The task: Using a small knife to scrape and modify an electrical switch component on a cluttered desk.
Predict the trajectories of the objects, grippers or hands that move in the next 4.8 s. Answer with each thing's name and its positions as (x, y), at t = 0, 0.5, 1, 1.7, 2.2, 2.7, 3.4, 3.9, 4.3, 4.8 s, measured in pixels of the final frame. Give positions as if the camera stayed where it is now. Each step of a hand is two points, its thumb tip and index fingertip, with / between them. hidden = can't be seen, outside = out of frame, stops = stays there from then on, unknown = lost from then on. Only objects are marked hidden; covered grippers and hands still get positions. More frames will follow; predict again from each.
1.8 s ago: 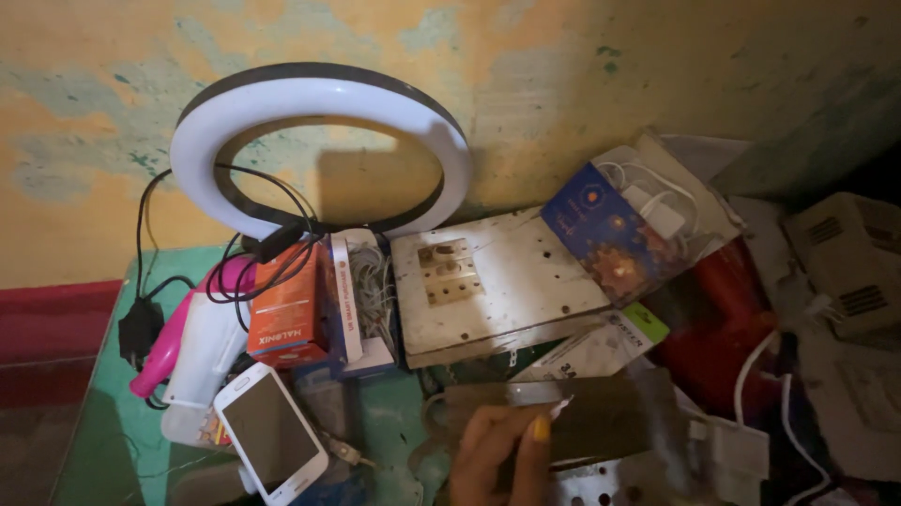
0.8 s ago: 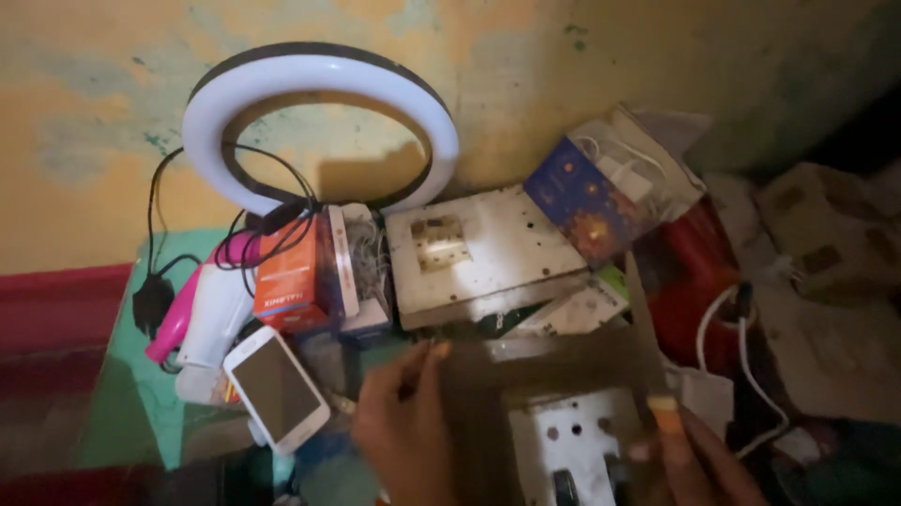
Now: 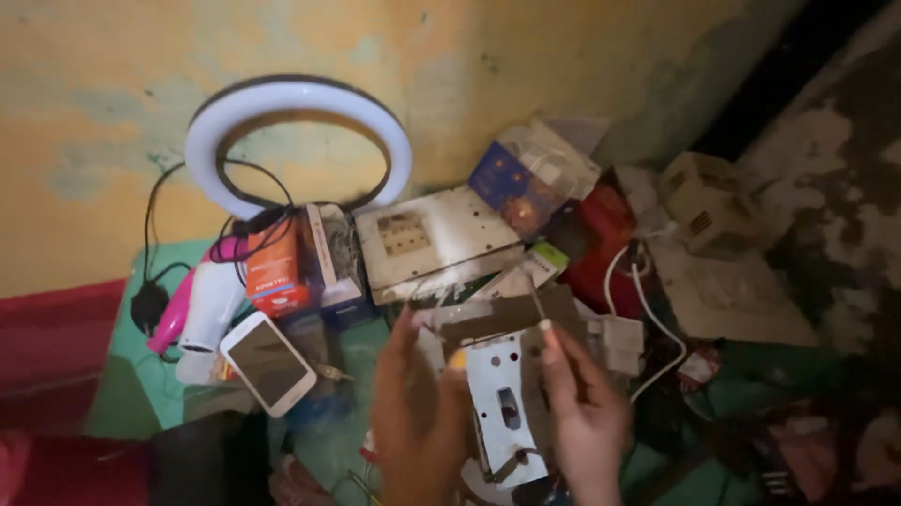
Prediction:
small metal-tipped electrical component: hidden (465, 297) (488, 291) (453, 270) (452, 288) (451, 304) (458, 297) (458, 278) (447, 265) (460, 280)
left hand: (450, 364)/(412, 317) (452, 304)/(469, 308) (479, 309)/(492, 300) (447, 283)/(444, 275) (424, 293)/(425, 291) (432, 309)/(447, 306) (456, 307)/(455, 311) (452, 300)/(455, 281) (438, 282)/(432, 276) (446, 283)/(452, 279)
right hand: (559, 349)/(564, 327) (565, 353)/(570, 328) (554, 349)/(560, 327) (551, 346)/(558, 323) (551, 344)/(558, 321) (553, 345)/(558, 325) (564, 339)/(562, 327) (560, 321)/(557, 320) (568, 334)/(566, 327) (589, 337)/(563, 323)

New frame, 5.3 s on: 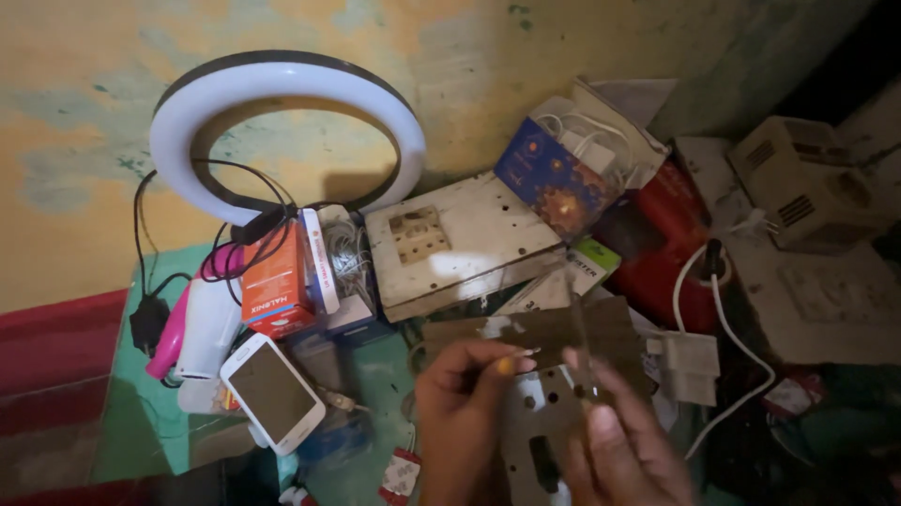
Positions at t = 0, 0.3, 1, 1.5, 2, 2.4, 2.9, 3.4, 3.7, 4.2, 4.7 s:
small knife with orange handle: (594, 401) (558, 408) (545, 360) (554, 362) (559, 369) (549, 377) (552, 397) (548, 396) (545, 396) (546, 409) (559, 433)
left hand: (510, 358)/(514, 354) (514, 360)/(512, 354) (512, 360)/(512, 354) (518, 364)/(518, 362) (515, 365)/(516, 359) (513, 363)/(514, 357) (510, 360)/(509, 359) (509, 362)/(509, 363) (510, 364)/(510, 360) (508, 369)/(500, 368) (506, 376)/(501, 369)
right hand: (607, 412)/(571, 375) (563, 415)/(553, 361) (555, 376)/(541, 377) (558, 370)/(538, 409) (563, 368)/(538, 385) (539, 384)/(526, 380) (562, 412)/(548, 383) (551, 412)/(536, 381) (551, 415)/(537, 378) (546, 427)/(541, 387) (562, 411)/(538, 394)

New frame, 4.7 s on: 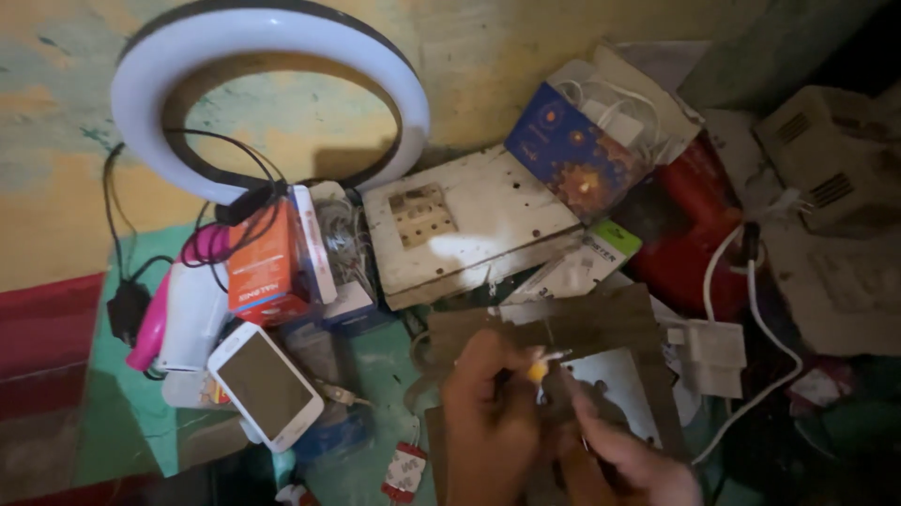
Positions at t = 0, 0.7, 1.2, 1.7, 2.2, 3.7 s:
small knife with orange handle: (579, 429) (585, 413) (582, 417) (587, 407) (605, 447) (596, 403)
right hand: (582, 406)/(554, 385) (576, 421)/(564, 389) (573, 421)/(567, 389) (582, 434)/(574, 404) (597, 436)/(586, 401) (582, 422)/(585, 368)

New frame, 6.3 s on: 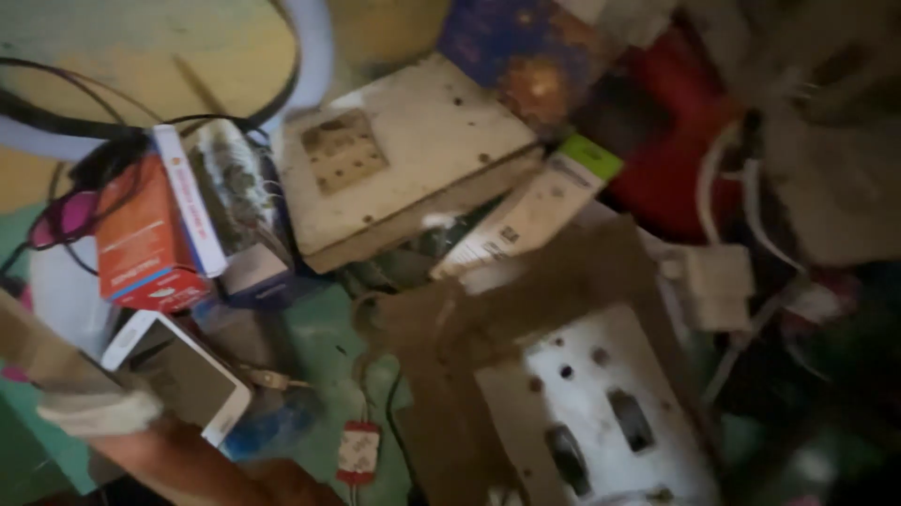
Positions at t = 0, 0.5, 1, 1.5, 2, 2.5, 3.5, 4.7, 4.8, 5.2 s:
small knife with orange handle: hidden (273, 266) (263, 285) (297, 288) (774, 358) (589, 346) (552, 337) (550, 329) (549, 331) (547, 324)
small metal-tipped electrical component: hidden hidden hidden hidden hidden (436, 286) (462, 283) (473, 277) (474, 279) (489, 284)
loose white cable: hidden hidden hidden (630, 134) (779, 21) stops
right hand: (550, 326)/(546, 313) outside unknown

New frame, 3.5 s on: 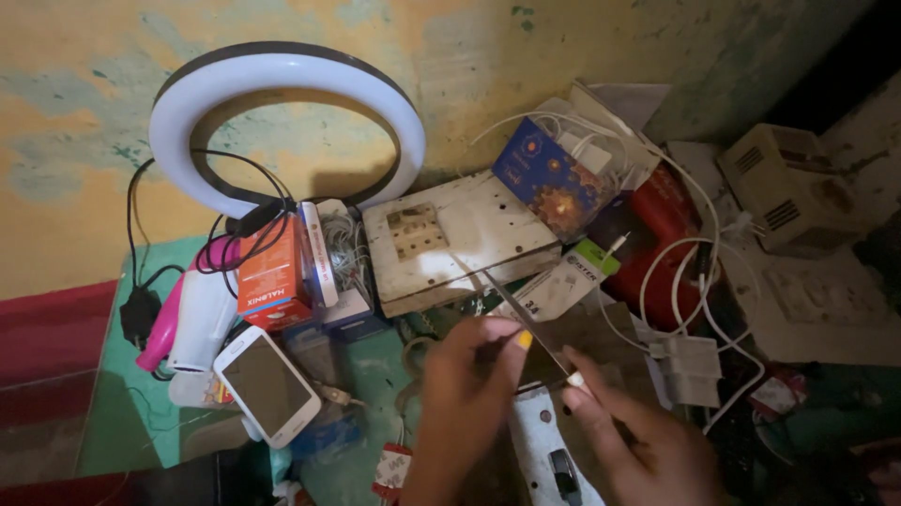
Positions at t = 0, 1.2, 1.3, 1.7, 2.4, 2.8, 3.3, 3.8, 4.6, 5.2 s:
small knife with orange handle: (574, 379) (575, 371) (574, 372) (573, 367) (572, 361) (569, 360) (571, 361) (575, 375) (547, 353) (542, 355)
left hand: (517, 343)/(515, 330) (531, 347)/(532, 334) (529, 347)/(530, 333) (525, 348)/(531, 335) (522, 337)/(522, 326) (518, 337)/(523, 324) (534, 339)/(535, 329) (519, 332)/(523, 327) (524, 346)/(527, 333) (516, 348)/(518, 339)
right hand: (575, 401)/(571, 365) (569, 380)/(571, 352) (570, 379)/(571, 350) (566, 380)/(570, 346) (565, 382)/(564, 340) (562, 387)/(565, 343) (574, 372)/(572, 336) (577, 386)/(574, 357) (551, 373)/(556, 340) (545, 374)/(551, 345)

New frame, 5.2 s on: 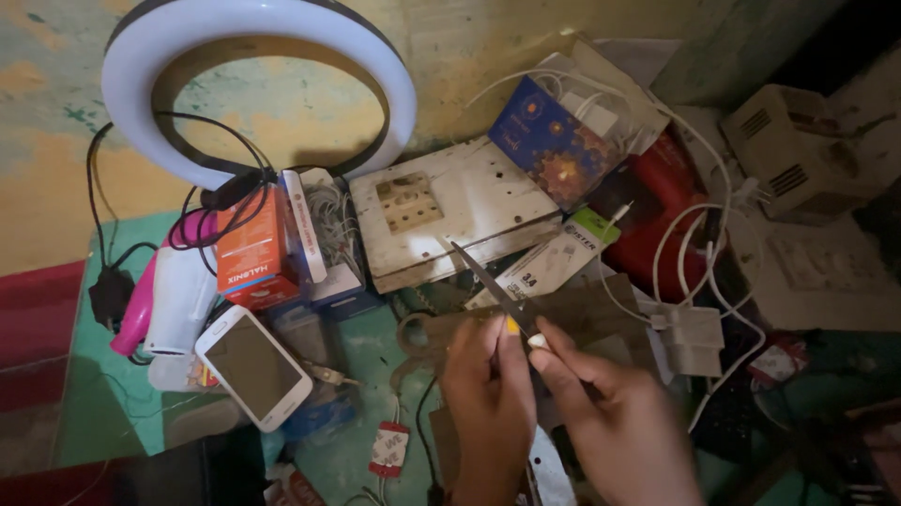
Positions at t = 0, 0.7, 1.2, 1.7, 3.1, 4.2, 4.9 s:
small knife with orange handle: (536, 340) (537, 354) (532, 338) (528, 336) (528, 340) (737, 334) (655, 331)
left hand: (508, 334)/(511, 324) (494, 330)/(501, 325) (511, 342)/(517, 335) (511, 342)/(519, 334) (506, 340)/(513, 334) (505, 333)/(511, 317) (492, 315)/(509, 318)
right hand: (540, 361)/(546, 329) (543, 372)/(547, 344) (534, 357)/(544, 329) (527, 349)/(542, 316) (531, 360)/(539, 337) (745, 362)/(709, 334) (667, 352)/(648, 325)

